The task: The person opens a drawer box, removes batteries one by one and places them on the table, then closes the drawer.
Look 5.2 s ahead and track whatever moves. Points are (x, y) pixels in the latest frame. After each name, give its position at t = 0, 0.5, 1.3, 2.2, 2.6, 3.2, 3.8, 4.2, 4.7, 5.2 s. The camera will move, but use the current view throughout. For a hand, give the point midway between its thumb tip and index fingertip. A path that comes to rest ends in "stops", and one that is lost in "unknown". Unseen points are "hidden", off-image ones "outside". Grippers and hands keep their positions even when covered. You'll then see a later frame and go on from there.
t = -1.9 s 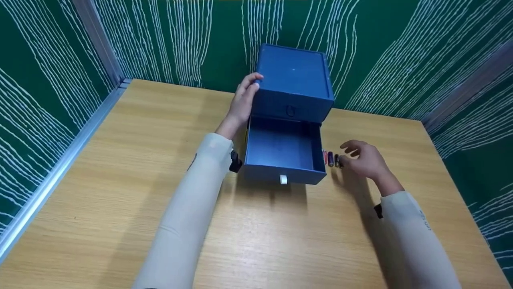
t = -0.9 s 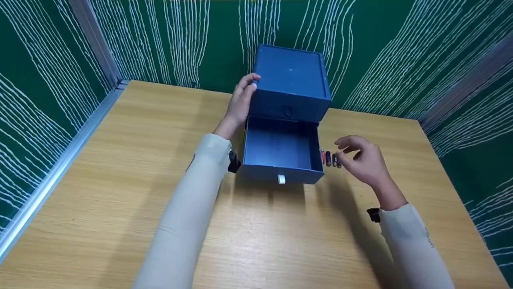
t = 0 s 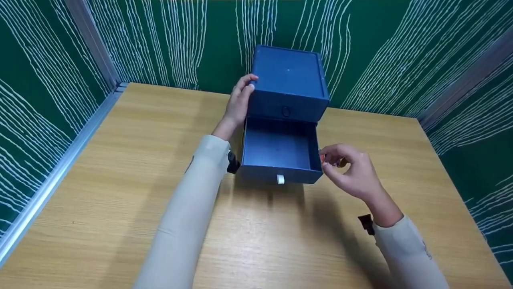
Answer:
right hand: (332, 158) (320, 164) (296, 180) (288, 181) (289, 180) (289, 178) (289, 178) (289, 176) (289, 171) (289, 164)

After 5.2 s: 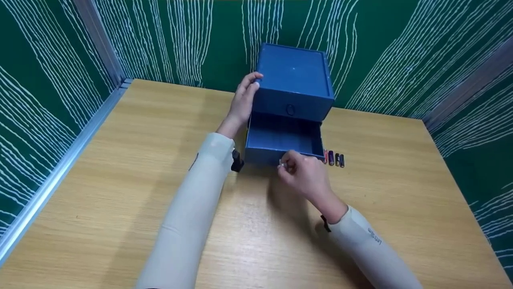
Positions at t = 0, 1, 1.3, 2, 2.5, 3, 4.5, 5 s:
blue drawer with white tab: (285, 141) (284, 133) (283, 132) (283, 128) (281, 125) (280, 125) (284, 127) (284, 127)
right hand: (292, 163) (292, 146) (292, 142) (292, 136) (293, 130) (292, 129) (286, 146) (284, 148)

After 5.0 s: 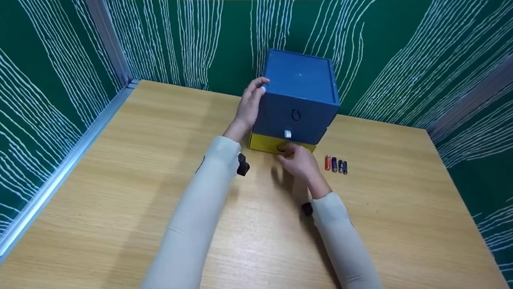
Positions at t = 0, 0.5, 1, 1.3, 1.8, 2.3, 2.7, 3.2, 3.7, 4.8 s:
yellow drawer: (279, 144) (279, 144) (283, 145) (283, 146) (283, 151) (283, 153) (282, 153) (283, 155) (282, 158) (280, 164)
right hand: (288, 153) (288, 154) (289, 156) (290, 157) (290, 165) (290, 169) (290, 170) (292, 173) (291, 178) (292, 188)

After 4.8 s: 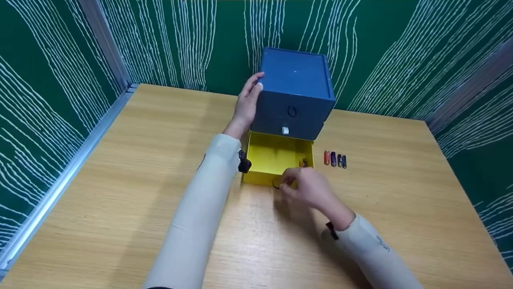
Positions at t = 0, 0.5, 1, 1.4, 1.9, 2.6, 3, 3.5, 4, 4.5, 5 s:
right hand: (291, 184) (309, 165) (311, 163) (310, 164) (310, 166) (312, 168) (312, 168) stops

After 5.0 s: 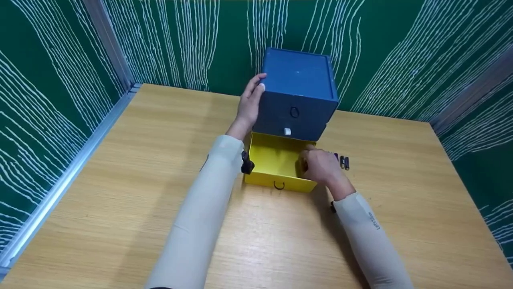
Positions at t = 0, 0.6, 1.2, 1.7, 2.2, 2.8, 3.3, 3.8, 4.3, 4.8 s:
orange battery: (302, 161) (306, 154) (326, 147) (329, 148) (326, 151) (324, 155) stops
right hand: (312, 166) (315, 155) (334, 146) (337, 149) (335, 150) (332, 154) (332, 156) (332, 157) (333, 149) (328, 151)

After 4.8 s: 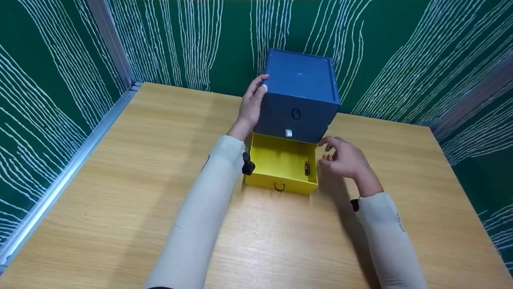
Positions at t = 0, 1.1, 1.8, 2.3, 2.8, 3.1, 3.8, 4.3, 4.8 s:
black battery: (307, 169) (307, 169) (307, 168) (307, 167) (307, 164) (306, 163) (306, 158) (313, 154) (321, 151)
right hand: (329, 153) (315, 168) (319, 168) (318, 168) (319, 168) (312, 166) (315, 159) (323, 154) (330, 151)

